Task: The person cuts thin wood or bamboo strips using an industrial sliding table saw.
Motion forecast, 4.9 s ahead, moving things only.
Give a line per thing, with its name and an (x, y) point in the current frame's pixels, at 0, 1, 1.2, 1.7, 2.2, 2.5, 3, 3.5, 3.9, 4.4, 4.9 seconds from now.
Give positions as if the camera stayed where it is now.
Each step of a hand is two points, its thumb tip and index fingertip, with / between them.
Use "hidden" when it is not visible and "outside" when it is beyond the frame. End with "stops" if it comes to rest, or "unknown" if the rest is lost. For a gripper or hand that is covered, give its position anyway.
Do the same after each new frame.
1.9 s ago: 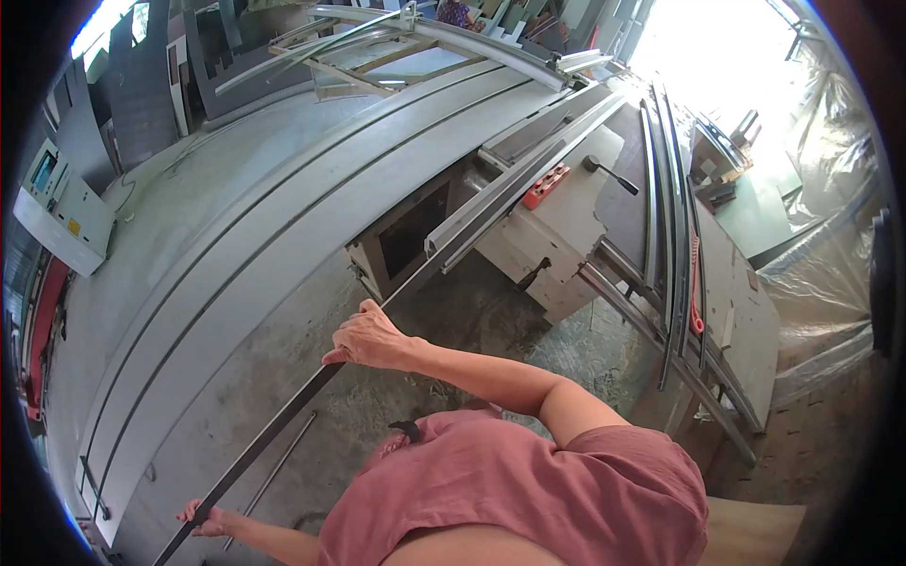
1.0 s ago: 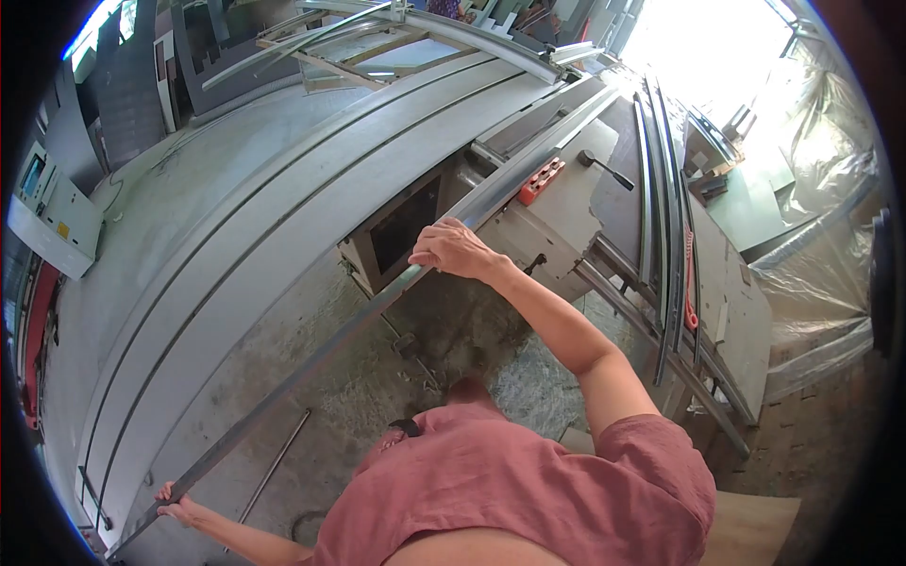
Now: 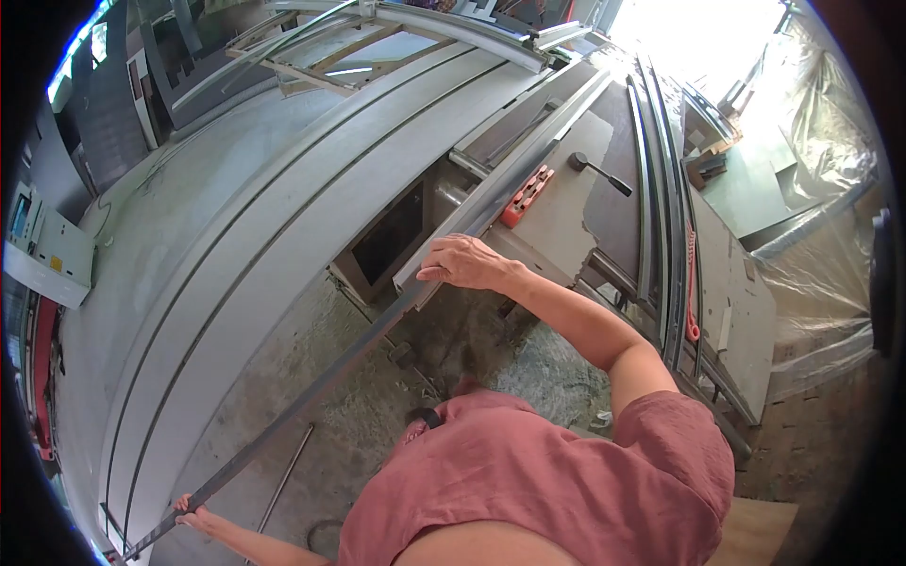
long thin dark strip: (403, 301) (465, 223) (475, 217) (473, 228) (464, 252) (446, 269) (423, 293) (455, 263) (471, 239) (481, 216) (482, 214)
left hand: (172, 523)/(173, 504) (200, 478)/(193, 446) (214, 464)/(208, 430) (253, 468)/(245, 435) (262, 474)/(248, 441) (261, 474)/(248, 442) (228, 539)/(223, 502) (207, 515)/(209, 507) (214, 505)/(220, 486) (253, 458)/(257, 434) (288, 442)/(287, 416)
right hand: (422, 278)/(431, 269) (499, 177)/(512, 182) (514, 164)/(525, 166) (520, 149)/(534, 158) (493, 166)/(500, 167) (457, 267)/(452, 251) (448, 266)/(443, 250) (468, 243)/(466, 230) (479, 202)/(488, 200) (514, 153)/(532, 162) (515, 142)/(519, 145)

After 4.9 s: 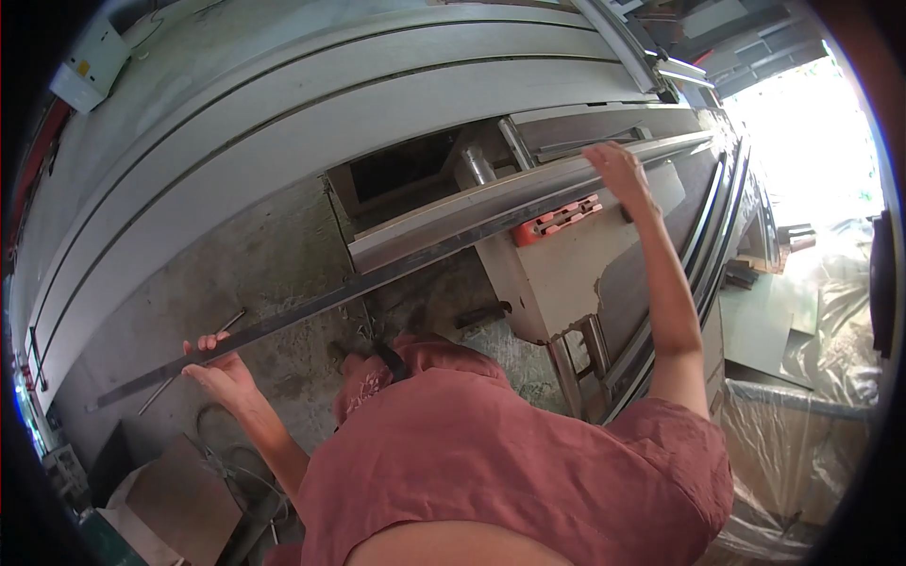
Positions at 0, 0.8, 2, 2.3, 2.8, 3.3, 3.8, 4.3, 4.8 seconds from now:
long thin dark strip: (488, 228) (462, 243) (475, 234) (512, 220) (544, 210) (555, 206) (527, 212) (546, 215) (638, 191)
left hand: (178, 370)/(187, 341) (201, 369)/(214, 332) (89, 388)/(94, 385) (108, 389)/(113, 387) (149, 377)/(157, 369) (203, 372)/(207, 358) (229, 356)/(229, 338) (301, 328)/(296, 311) (353, 329)/(340, 309)
right hand: (581, 158)/(583, 162) (486, 244)/(487, 222) (513, 231)/(519, 218) (540, 201)/(554, 204) (601, 177)/(612, 189) (635, 166)/(641, 175) (630, 158)/(626, 156) (556, 213)/(559, 202) (582, 197)/(583, 195)

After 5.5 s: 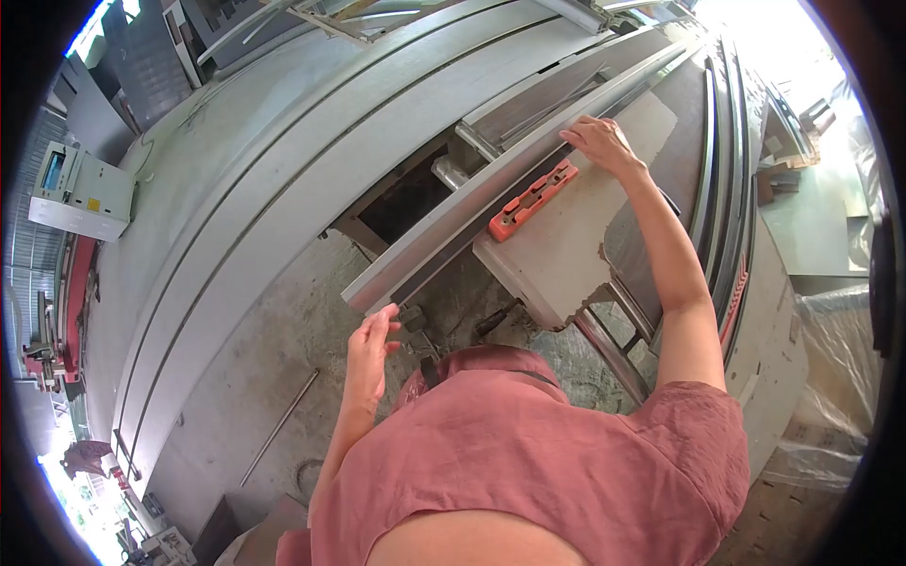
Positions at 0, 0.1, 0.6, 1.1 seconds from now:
long thin dark strip: (549, 164) (556, 156) (587, 131) (631, 105)
left hand: (381, 312)/(394, 307) (395, 297)/(408, 294) (464, 229)/(471, 238) (524, 178)/(515, 207)
right hand: (564, 133)/(573, 135) (572, 125)/(581, 128) (602, 103)/(611, 106) (570, 126)/(586, 127)

